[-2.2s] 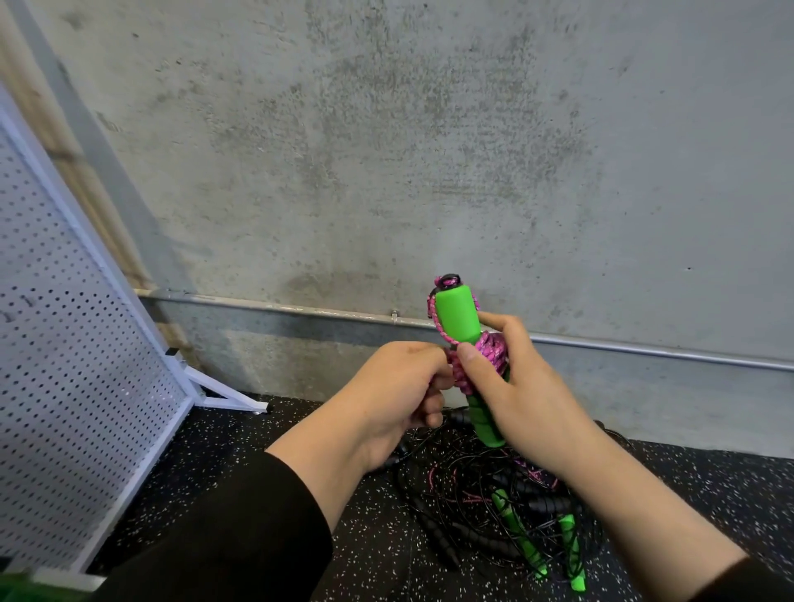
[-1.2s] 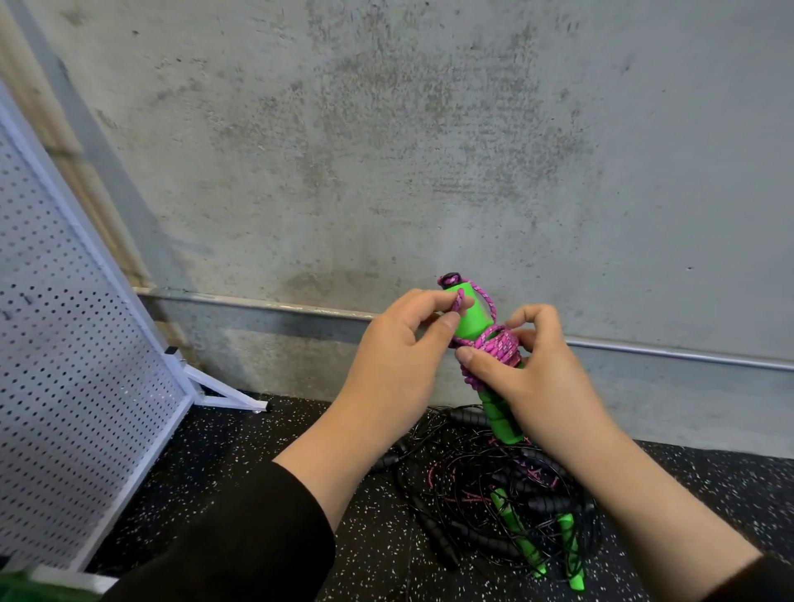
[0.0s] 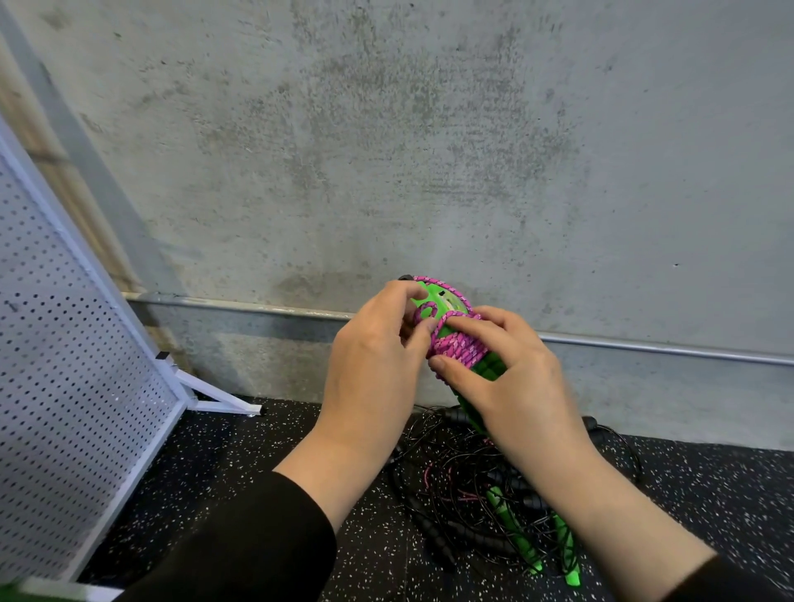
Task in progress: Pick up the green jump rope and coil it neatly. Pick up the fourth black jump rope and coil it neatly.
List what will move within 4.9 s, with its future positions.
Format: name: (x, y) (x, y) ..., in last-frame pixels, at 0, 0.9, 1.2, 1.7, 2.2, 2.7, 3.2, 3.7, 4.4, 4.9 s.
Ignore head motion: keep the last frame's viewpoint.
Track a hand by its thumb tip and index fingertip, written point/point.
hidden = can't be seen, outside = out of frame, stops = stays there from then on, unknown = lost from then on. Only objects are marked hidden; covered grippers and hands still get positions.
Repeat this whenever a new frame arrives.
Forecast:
green-handled jump rope with pink cord: (457, 344) (438, 333) (428, 334) (440, 349) (488, 357) (457, 365) (433, 381) (266, 462) (172, 505) (194, 519)
left hand: (430, 320)/(427, 303) (429, 322)/(439, 311) (433, 322)/(435, 315) (429, 330)/(435, 329) (437, 353)/(445, 347) (438, 347)/(442, 346) (433, 343)/(448, 326) (341, 342)/(343, 341) (232, 481)/(249, 468) (228, 524)/(232, 535)
right hand: (431, 365)/(441, 322) (438, 362)/(440, 318) (431, 358)/(438, 314) (430, 365)/(432, 327) (441, 370)/(448, 346) (437, 377)/(449, 321) (419, 387)/(431, 329) (347, 366)/(369, 328) (252, 498)/(256, 495) (247, 538)/(238, 546)

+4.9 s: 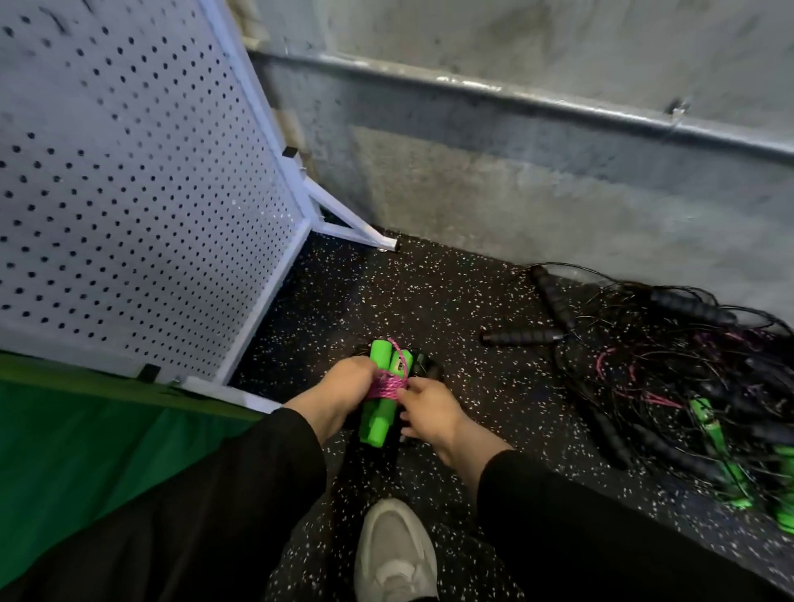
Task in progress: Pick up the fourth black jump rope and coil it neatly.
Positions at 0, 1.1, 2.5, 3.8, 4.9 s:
green-handled jump rope with pink cord: (386, 389) hidden (493, 467) (493, 467) hidden
black jump rope with foam handles: (522, 336) (542, 335) outside outside outside
left hand: (380, 372)/(385, 384) (552, 322)/(543, 328) outside unknown
right hand: (399, 390)/(388, 395) (629, 356)/(627, 343) unknown

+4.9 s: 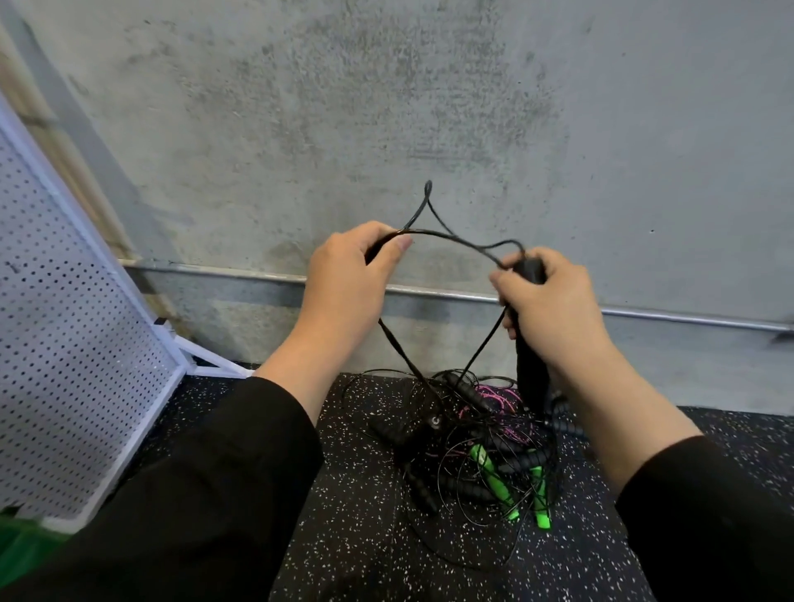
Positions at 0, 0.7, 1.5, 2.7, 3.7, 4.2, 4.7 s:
black jump rope with foam handles: (530, 329) (523, 328) (477, 376) (436, 357) (454, 360) (500, 320) (464, 328)
left hand: (405, 233)/(406, 250) (408, 260)/(385, 262) (397, 236)/(423, 258) (404, 310)/(404, 327) (366, 264)/(391, 256) (436, 276)/(457, 299) (416, 325)/(423, 337)
right hand: (496, 271)/(503, 268) (492, 261)/(500, 257) (426, 334)/(424, 320) (441, 303)/(432, 305) (452, 369)/(427, 346) (502, 325)/(480, 316) (459, 343)/(452, 293)

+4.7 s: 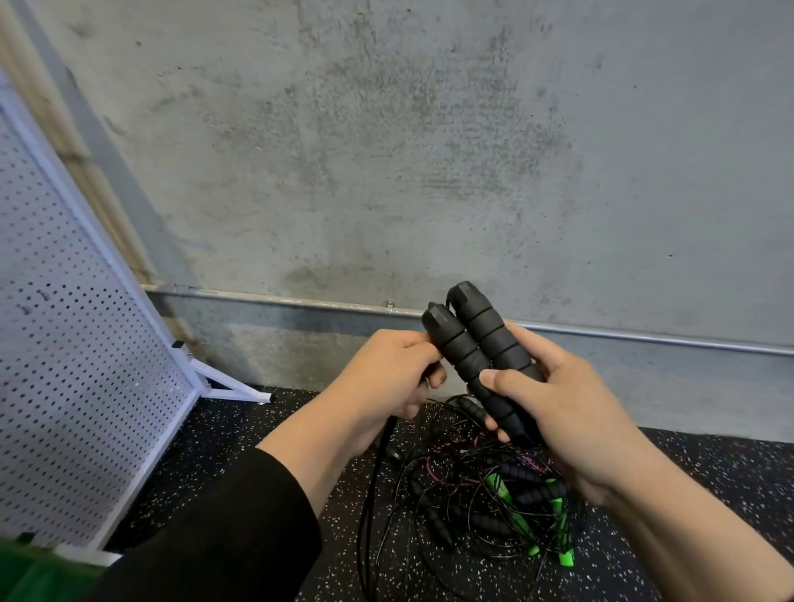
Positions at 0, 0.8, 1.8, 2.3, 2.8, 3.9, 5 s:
black jump rope with foam handles: (483, 360) (443, 370) (485, 346) (457, 356) (455, 367) (474, 384) (470, 357)
left hand: (434, 356)/(442, 369) (435, 326)/(429, 357) (447, 327)/(457, 373) (443, 313)/(440, 365) (438, 321)/(437, 361) (457, 326)/(463, 357) (447, 315)/(458, 370)
right hand: (479, 376)/(471, 325) (431, 400)/(434, 324) (497, 387)/(484, 324) (464, 391)/(457, 317) (448, 398)/(443, 327) (471, 359)/(441, 388) (463, 381)/(459, 315)

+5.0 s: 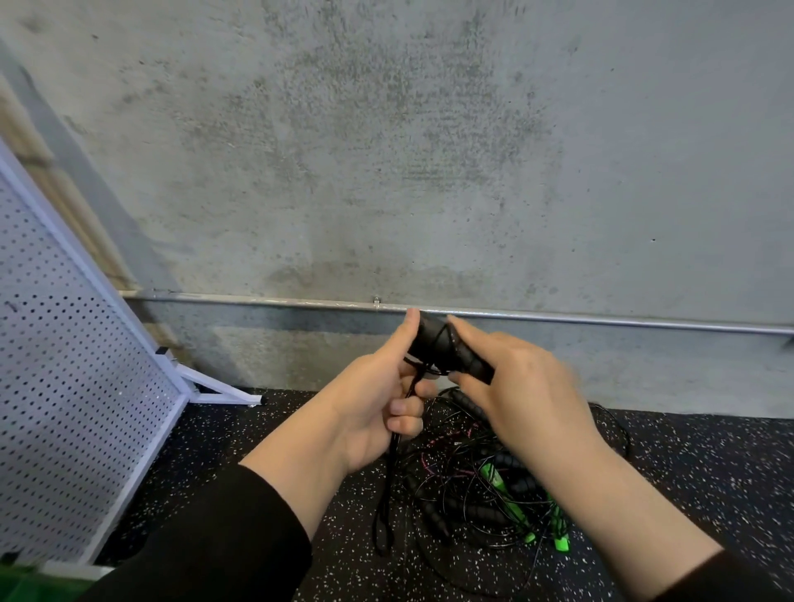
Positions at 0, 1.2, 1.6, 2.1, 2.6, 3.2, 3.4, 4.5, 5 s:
black jump rope with foam handles: (454, 351) (468, 330) (446, 336) (417, 344) (438, 331) (460, 314) (462, 315) (444, 324) (498, 267)
left hand: (428, 310)/(443, 365) (421, 330)/(433, 357) (435, 324)/(433, 360) (417, 307)/(418, 335) (420, 307)/(420, 340) (420, 304)/(435, 350) (421, 308)/(438, 358) (417, 292)/(430, 334) (411, 313)/(436, 321)
right hand: (448, 376)/(441, 309) (468, 359)/(461, 320) (457, 365)/(445, 298) (432, 352)/(420, 353) (445, 373)/(453, 341) (493, 305)/(453, 326) (490, 311)/(466, 318) (481, 310)/(433, 334) (550, 267)/(509, 282)

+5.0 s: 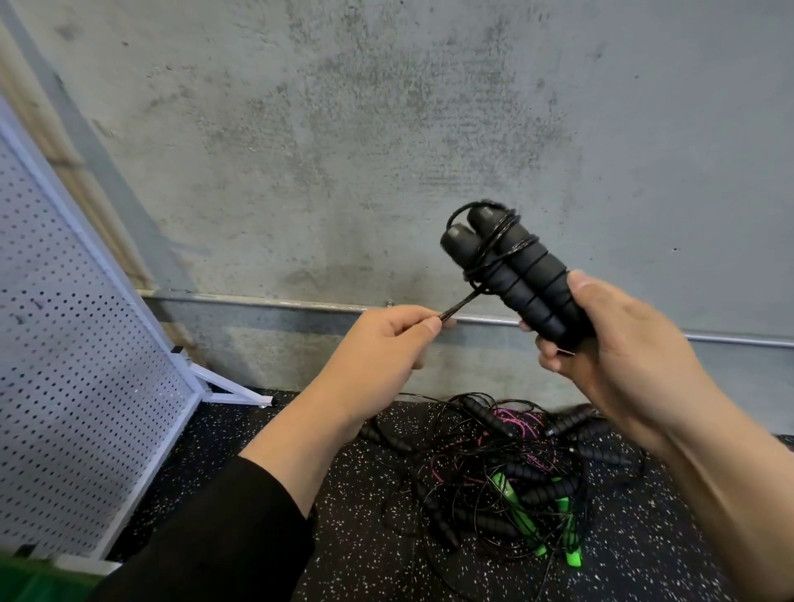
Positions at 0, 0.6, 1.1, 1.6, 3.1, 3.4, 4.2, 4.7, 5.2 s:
black jump rope with foam handles: (519, 276) (457, 336) (452, 333) (520, 300) (462, 342) (466, 324) (456, 344) (462, 328) (453, 335)
left hand: (428, 320)/(453, 328) (448, 313)/(447, 347) (439, 309)/(435, 345) (448, 327)/(465, 358) (446, 322)/(417, 360) (448, 320)/(455, 362) (443, 315)/(438, 349) (438, 308)/(450, 357) (434, 303)/(455, 355)
right hand: (572, 276)/(529, 291) (456, 374)/(471, 311) (497, 322)/(435, 353) (545, 314)/(518, 315) (487, 334)/(446, 359) (493, 325)/(486, 315) (491, 319)/(468, 337) (499, 319)/(467, 339) (456, 360)/(467, 319)

